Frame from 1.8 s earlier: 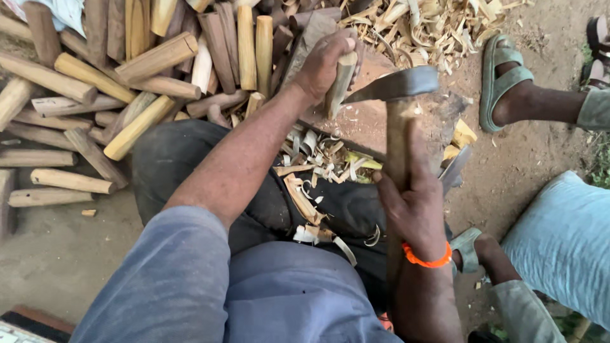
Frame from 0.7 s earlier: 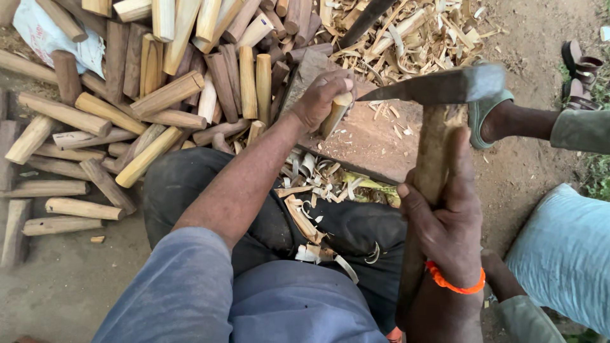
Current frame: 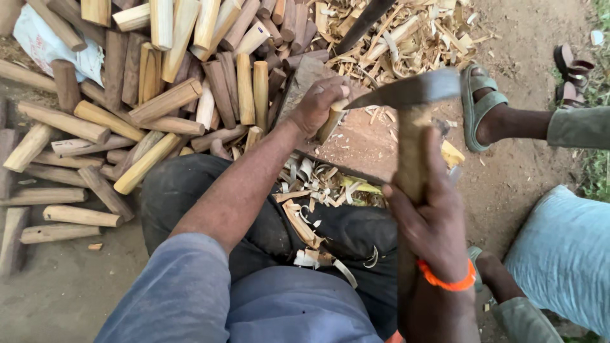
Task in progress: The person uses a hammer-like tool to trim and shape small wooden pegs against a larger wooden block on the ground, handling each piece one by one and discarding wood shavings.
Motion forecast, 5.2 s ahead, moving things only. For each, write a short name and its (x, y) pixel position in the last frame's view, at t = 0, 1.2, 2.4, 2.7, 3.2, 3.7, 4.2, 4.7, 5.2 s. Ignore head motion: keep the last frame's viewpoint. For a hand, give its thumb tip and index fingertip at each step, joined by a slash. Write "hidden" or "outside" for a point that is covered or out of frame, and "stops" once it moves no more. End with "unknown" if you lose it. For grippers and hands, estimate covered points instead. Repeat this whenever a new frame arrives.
adze with wooden handle: (413, 176) (379, 177) (409, 187) (403, 180) (375, 178) (369, 177) (372, 177) (376, 175) (402, 182)
right hand: (389, 189)/(433, 129) (364, 187)/(391, 132) (386, 199)/(432, 141) (382, 190)/(419, 134) (375, 191)/(409, 138) (359, 190)/(379, 134) (356, 191)/(378, 137) (361, 189)/(387, 135) (381, 193)/(418, 138)

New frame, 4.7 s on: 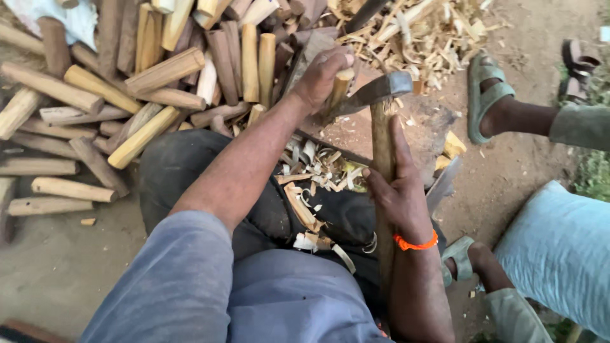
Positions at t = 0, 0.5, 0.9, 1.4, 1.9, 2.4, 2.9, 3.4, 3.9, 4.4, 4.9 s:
adze with wooden handle: (383, 160) (414, 169) (435, 171) (419, 173) (412, 164) (408, 170) (415, 165) (373, 161) (383, 164) (426, 181) (433, 179)
pale wooden peg: (337, 92) (336, 103) (341, 105) (340, 111) (337, 113) (342, 108) (336, 102) (332, 94) (337, 99) (340, 103) (343, 106)
left hand: (346, 62)/(349, 75) (353, 69)/(354, 77) (355, 78)/(359, 89) (355, 81)/(359, 93) (355, 81)/(358, 92) (354, 75)/(355, 86) (349, 70)/(354, 84) (346, 67)/(350, 80) (349, 68)/(352, 77) (356, 76)/(360, 88) (364, 83)/(360, 91)
right hand: (366, 173)/(397, 119) (390, 180)/(435, 123) (409, 179)/(467, 123) (392, 182)/(442, 125) (392, 177)/(432, 119) (387, 179)/(422, 124) (395, 177)/(434, 121) (364, 178)/(386, 126) (370, 180)/(394, 127) (400, 187)/(454, 133) (409, 184)/(465, 130)

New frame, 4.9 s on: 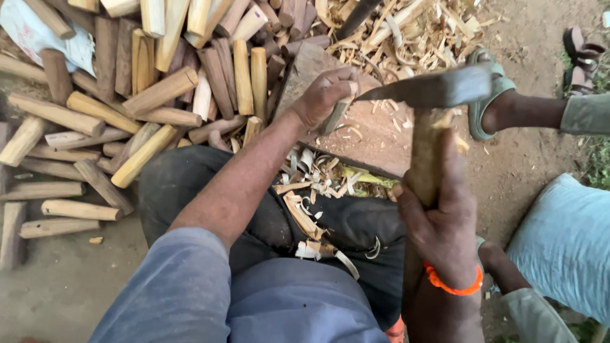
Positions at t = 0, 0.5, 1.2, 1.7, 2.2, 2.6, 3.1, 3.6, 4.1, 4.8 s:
adze with wooden handle: (425, 181) (398, 169) (418, 174) (385, 165) (377, 165) (369, 168) (367, 166) (360, 173) (362, 174) (384, 171)
pale wooden peg: (336, 113) (332, 120) (334, 114) (333, 114) (329, 110) (331, 107) (334, 100) (330, 100) (331, 100) (326, 106)
left hand: (355, 90)/(353, 97) (354, 89)/(349, 98) (357, 89)/(350, 98) (353, 85)/(348, 94) (350, 82)/(350, 89) (347, 79)/(345, 86) (350, 79)/(344, 86) (348, 71)/(349, 75) (348, 70)/(347, 76) (340, 72)/(339, 80)
right hand: (402, 188)/(453, 131) (379, 182)/(413, 127) (399, 184)/(437, 125) (390, 177)/(427, 122) (366, 177)/(386, 121) (352, 185)/(379, 131) (351, 184)/(374, 129) (346, 189)/(363, 136) (349, 190)/(364, 136) (370, 184)/(396, 132)

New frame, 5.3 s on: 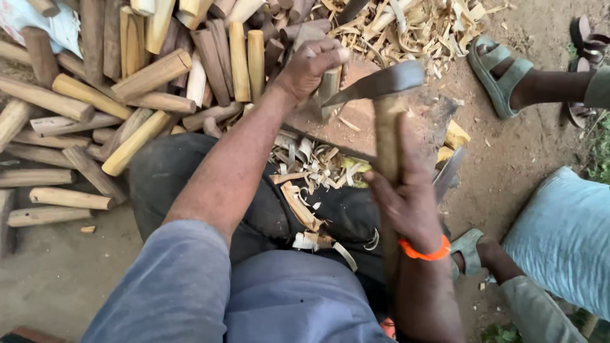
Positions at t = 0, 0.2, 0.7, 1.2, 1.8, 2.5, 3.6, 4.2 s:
adze with wooden handle: (389, 160) (368, 164) (370, 164) (392, 168) (387, 232) (405, 158) (457, 156) (405, 143)
pale wooden peg: (329, 90) (329, 87) (326, 88) (326, 81) (340, 201) (341, 73) (340, 80) (338, 86)
left hand: (347, 53)/(343, 62) (345, 47)/(346, 55) (342, 50)/(341, 56) (339, 47)/(339, 56) (361, 174)/(358, 182) (360, 37)/(356, 44) (357, 50)/(360, 60) (358, 50)/(358, 61)
right hand: (369, 172)/(403, 114) (355, 181)/(374, 125) (355, 178)/(377, 120) (377, 182)/(405, 133) (372, 239)/(393, 191) (388, 171)/(419, 118) (419, 166)/(488, 96) (391, 150)/(439, 85)

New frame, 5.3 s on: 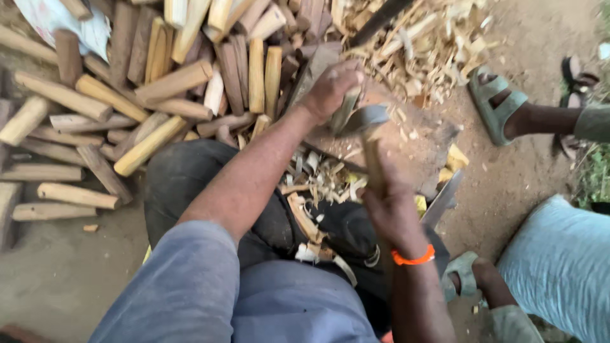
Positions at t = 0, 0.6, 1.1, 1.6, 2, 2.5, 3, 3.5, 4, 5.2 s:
adze with wooden handle: (376, 176) (412, 175) (402, 175) (381, 177) (446, 197) (421, 191) (393, 177) (391, 176) (400, 174) (372, 171)
pale wooden peg: (345, 108) (341, 106) (338, 105) (343, 108) (340, 119) (340, 121) (338, 123) (337, 121) (341, 116) (336, 105)
left hand: (357, 76)/(357, 82) (353, 73)/(354, 80) (349, 69)/(352, 75) (364, 85)/(359, 89) (357, 90)/(359, 98) (360, 89)/(360, 101) (359, 94)/(353, 106) (356, 86)/(355, 98) (358, 85)/(359, 95) (347, 71)/(348, 80)
right hand: (358, 191)/(375, 136) (388, 185)/(427, 131) (384, 185)/(424, 136) (363, 188)/(394, 138) (415, 200)/(480, 145) (395, 193)/(446, 137) (383, 185)/(419, 126) (376, 188)/(411, 129) (380, 186)/(409, 130) (362, 182)/(385, 128)

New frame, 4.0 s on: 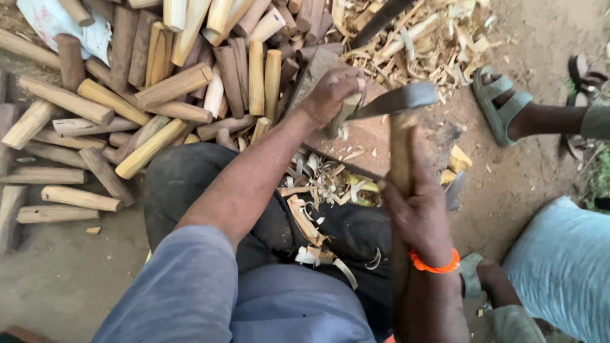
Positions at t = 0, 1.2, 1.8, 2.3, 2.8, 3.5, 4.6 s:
adze with wooden handle: (402, 173) (374, 170) (367, 173) (382, 164) (400, 187) (431, 282) (425, 259)
pale wooden peg: (343, 113) (338, 103) (337, 100) (336, 98) (342, 101) (323, 127) (288, 62)
left hand: (360, 82)/(361, 93) (349, 68)/(350, 78) (350, 63)/(353, 69) (348, 60)/(351, 70) (349, 56)/(340, 74) (305, 135)/(302, 129) (281, 65)/(273, 62)
right hand: (382, 186)/(413, 129) (364, 182)/(388, 127) (355, 185)/(374, 133) (369, 179)/(391, 127) (383, 199)/(413, 151) (434, 260)/(455, 244) outside/(506, 341)

